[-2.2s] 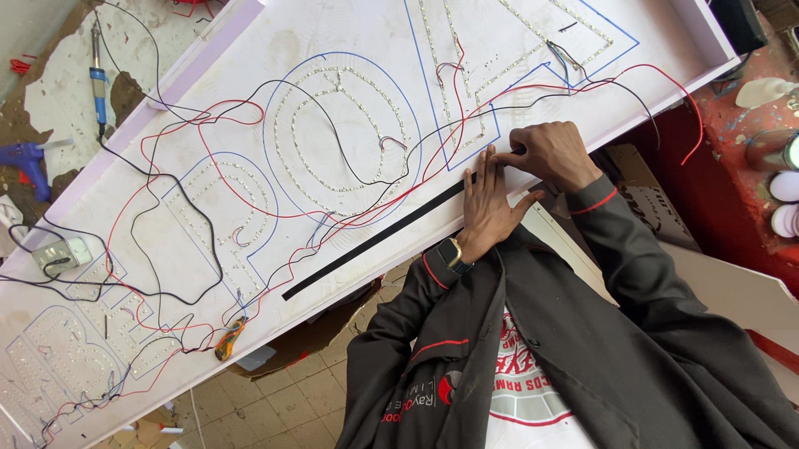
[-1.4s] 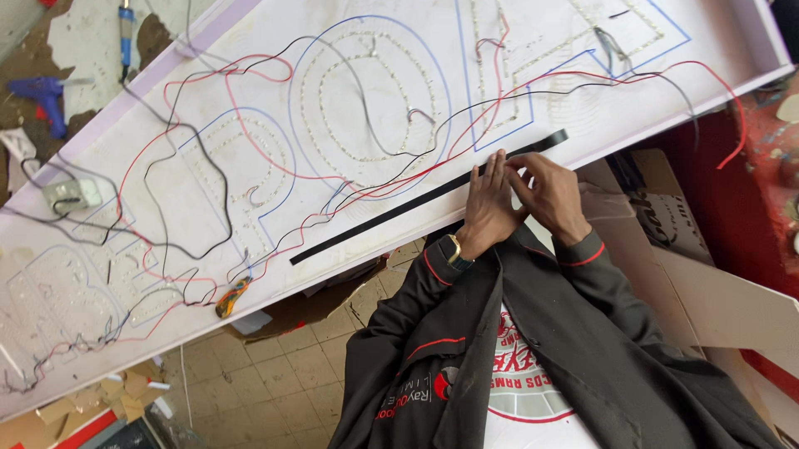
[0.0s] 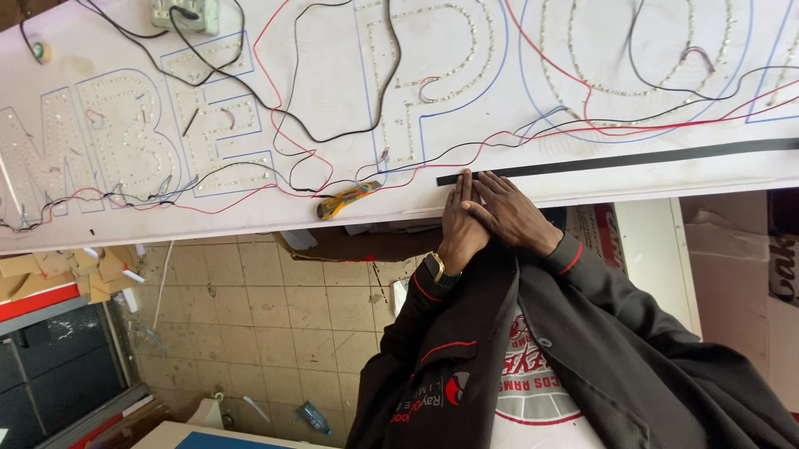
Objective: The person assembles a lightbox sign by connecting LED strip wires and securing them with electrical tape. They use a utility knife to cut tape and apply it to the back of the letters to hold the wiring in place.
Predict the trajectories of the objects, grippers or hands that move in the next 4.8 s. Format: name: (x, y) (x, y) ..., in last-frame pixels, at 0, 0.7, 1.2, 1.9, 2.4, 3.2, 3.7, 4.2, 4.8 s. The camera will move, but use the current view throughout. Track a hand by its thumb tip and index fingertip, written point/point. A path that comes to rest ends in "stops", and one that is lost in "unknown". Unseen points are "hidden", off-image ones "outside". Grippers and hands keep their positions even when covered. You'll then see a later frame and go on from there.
yellow utility knife: (346, 200) (340, 200) (400, 199) (502, 196) (499, 181) (505, 194) (552, 175) (551, 175) (603, 167)
left hand: (492, 214)/(476, 184) (372, 201)/(369, 185) (435, 215)/(445, 195) (444, 188)/(445, 173) (501, 228)/(478, 182) (495, 216)/(477, 180) (535, 221)/(517, 179) (548, 221)/(539, 176) (564, 218)/(551, 171)
right hand: (462, 208)/(472, 183) (423, 223)/(423, 203) (447, 240)/(445, 192) (509, 221)/(511, 204) (506, 213)/(499, 183) (515, 219)/(503, 191) (559, 211)/(554, 177) (558, 210)/(551, 178) (608, 206)/(605, 170)

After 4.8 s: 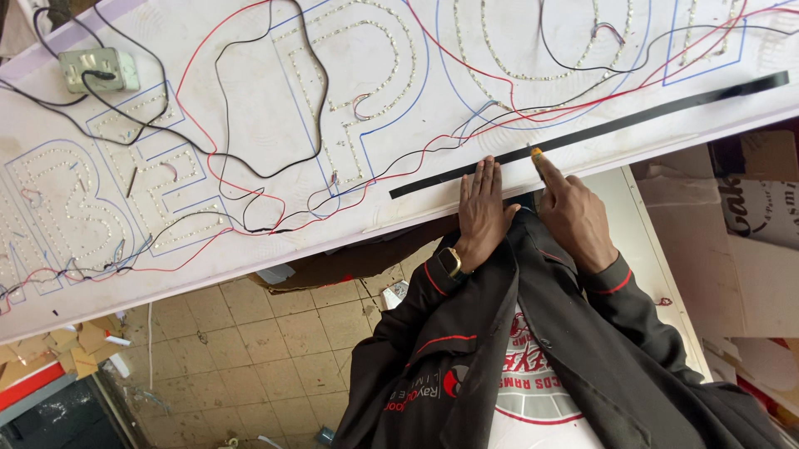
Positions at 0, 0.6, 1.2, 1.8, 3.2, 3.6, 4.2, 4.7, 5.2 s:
yellow utility knife: (538, 156) (550, 153) (610, 137) (608, 146) (678, 119) (662, 120) (665, 135) (721, 110) (704, 124)
left hand: (518, 206)/(496, 164) (548, 203)/(534, 157) (578, 199)/(565, 150) (594, 191)/(585, 143) (650, 175)/(653, 121) (650, 175)/(651, 123) (642, 176)/(652, 121) (672, 175)/(698, 115) (677, 170)/(701, 110)
right hand: (550, 192)/(541, 158) (568, 185)/(558, 151) (628, 172)/(625, 134) (636, 171)/(622, 142) (709, 148)/(705, 113) (692, 151)/(688, 119) (703, 154)/(688, 124) (742, 140)/(746, 105) (737, 146)/(726, 118)

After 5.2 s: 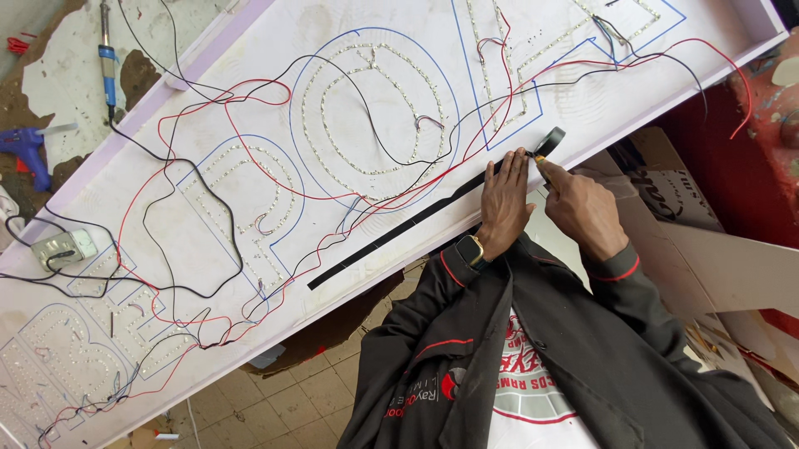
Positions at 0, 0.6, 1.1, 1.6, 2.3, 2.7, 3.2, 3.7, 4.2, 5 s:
yellow utility knife: (542, 163) (553, 149) (522, 153) (511, 164) stops
short piece of black tape: hidden hidden hidden hidden (313, 286) (312, 285) (311, 286) (310, 285) (285, 312) (273, 316)
left hand: (533, 207)/(527, 158) (532, 199)/(527, 157) (488, 212)/(481, 186) (312, 294)/(303, 286) (304, 294)/(305, 295) (306, 297)/(306, 293) (310, 298)/(297, 297) (301, 294)/(300, 295) (280, 321)/(281, 326) (256, 324)/(262, 322)
right hand: (551, 190)/(542, 165) (561, 180)/(563, 147) (507, 190)/(513, 160) (367, 265)/(360, 253) (327, 281)/(322, 276) (324, 277)/(322, 274) (324, 279)/(324, 276) (322, 279)/(322, 277) (282, 309)/(281, 302) (283, 313)/(286, 313)

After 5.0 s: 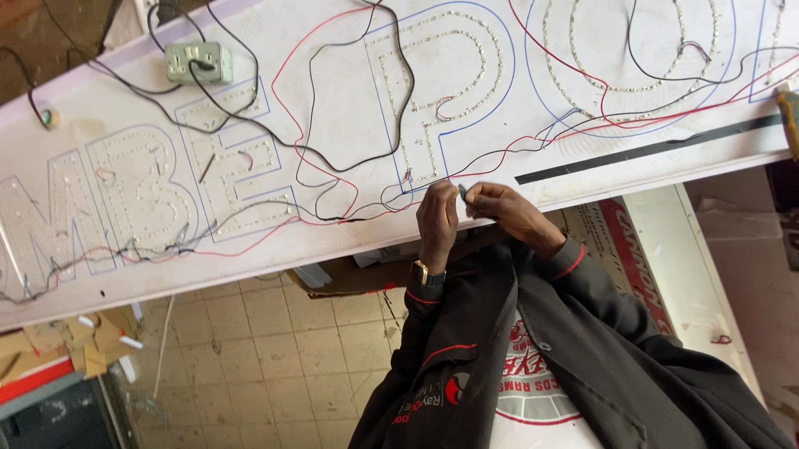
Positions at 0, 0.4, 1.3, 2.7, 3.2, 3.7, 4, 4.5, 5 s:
short piece of black tape: (463, 193) (457, 182) (400, 216) (397, 206) (394, 215) (387, 219) (396, 229) (405, 214) (409, 209)
thin red wire: (407, 207) (407, 207) (410, 202) (401, 191) (403, 197) (404, 202) (405, 206) (411, 207) (415, 205)
left hand: (450, 192)/(460, 191) (446, 183)/(447, 181) (393, 213)/(388, 212) (382, 208)/(382, 199) (382, 210)/(389, 205) (383, 213)/(390, 213) (382, 217)/(389, 218) (399, 224)/(399, 223) (407, 225)/(408, 224)
right hand: (467, 198)/(467, 200) (454, 186)/(457, 185) (394, 212)/(396, 215) (394, 205)/(396, 205) (393, 212)/(393, 210) (412, 212)/(396, 209) (402, 220)/(395, 221) (406, 208)/(402, 205) (405, 201)/(405, 191)

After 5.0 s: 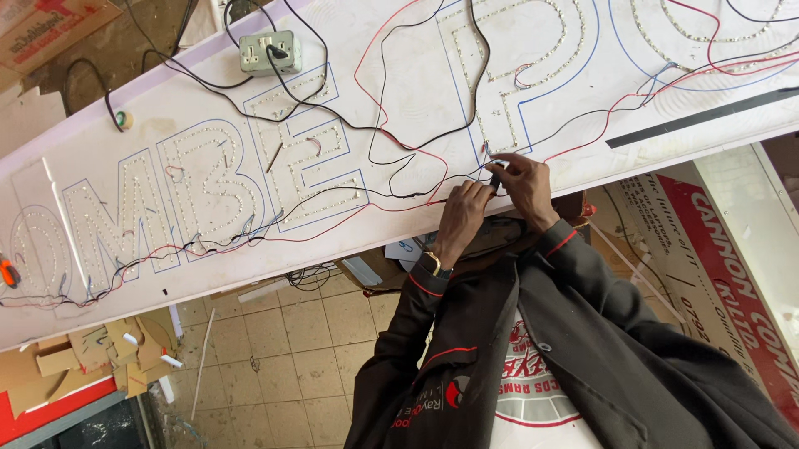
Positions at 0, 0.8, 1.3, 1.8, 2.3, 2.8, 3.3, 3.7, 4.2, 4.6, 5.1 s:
thin red wire: (487, 183) (493, 187) (496, 182) (494, 179) (498, 182) (497, 185) (502, 177) (499, 186) (499, 182) stops
left hand: (492, 194)/(492, 194) (484, 189)/(493, 189) (489, 190)/(494, 186) (495, 188)/(498, 185) (497, 183)/(502, 185) (490, 180)/(498, 187) (497, 190)/(500, 182) (489, 187)/(495, 187) (492, 180)/(499, 175) (501, 187)/(503, 183) (491, 179)/(496, 183)
right hand: (491, 168)/(490, 158) (502, 189)/(497, 187) (499, 171)/(500, 172) (497, 170)/(500, 168) (506, 186)/(503, 179) (505, 186)/(505, 187) (505, 166)/(506, 170) (510, 189)/(507, 179) (504, 187)/(504, 185) (502, 171)/(505, 173) (515, 188)/(501, 182)

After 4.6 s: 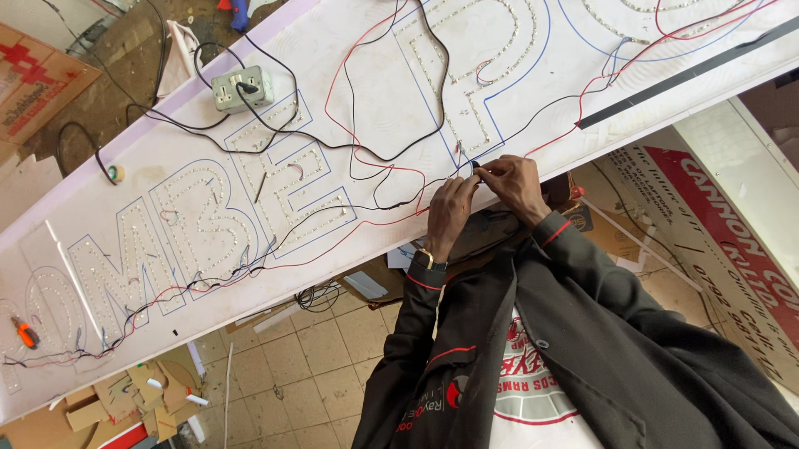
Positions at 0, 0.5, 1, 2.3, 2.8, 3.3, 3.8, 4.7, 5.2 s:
short piece of black tape: (476, 168) (474, 187) (477, 178) (472, 178) (474, 178) (473, 182) (473, 177) hidden hidden
right hand: (476, 169)/(478, 171) (490, 184)/(475, 181) (475, 174)/(482, 174) (476, 181)/(477, 177) (478, 176)/(478, 177) (484, 190)/(475, 178) (477, 182)/(479, 179) (478, 185)/(477, 185) (473, 180)/(481, 188)

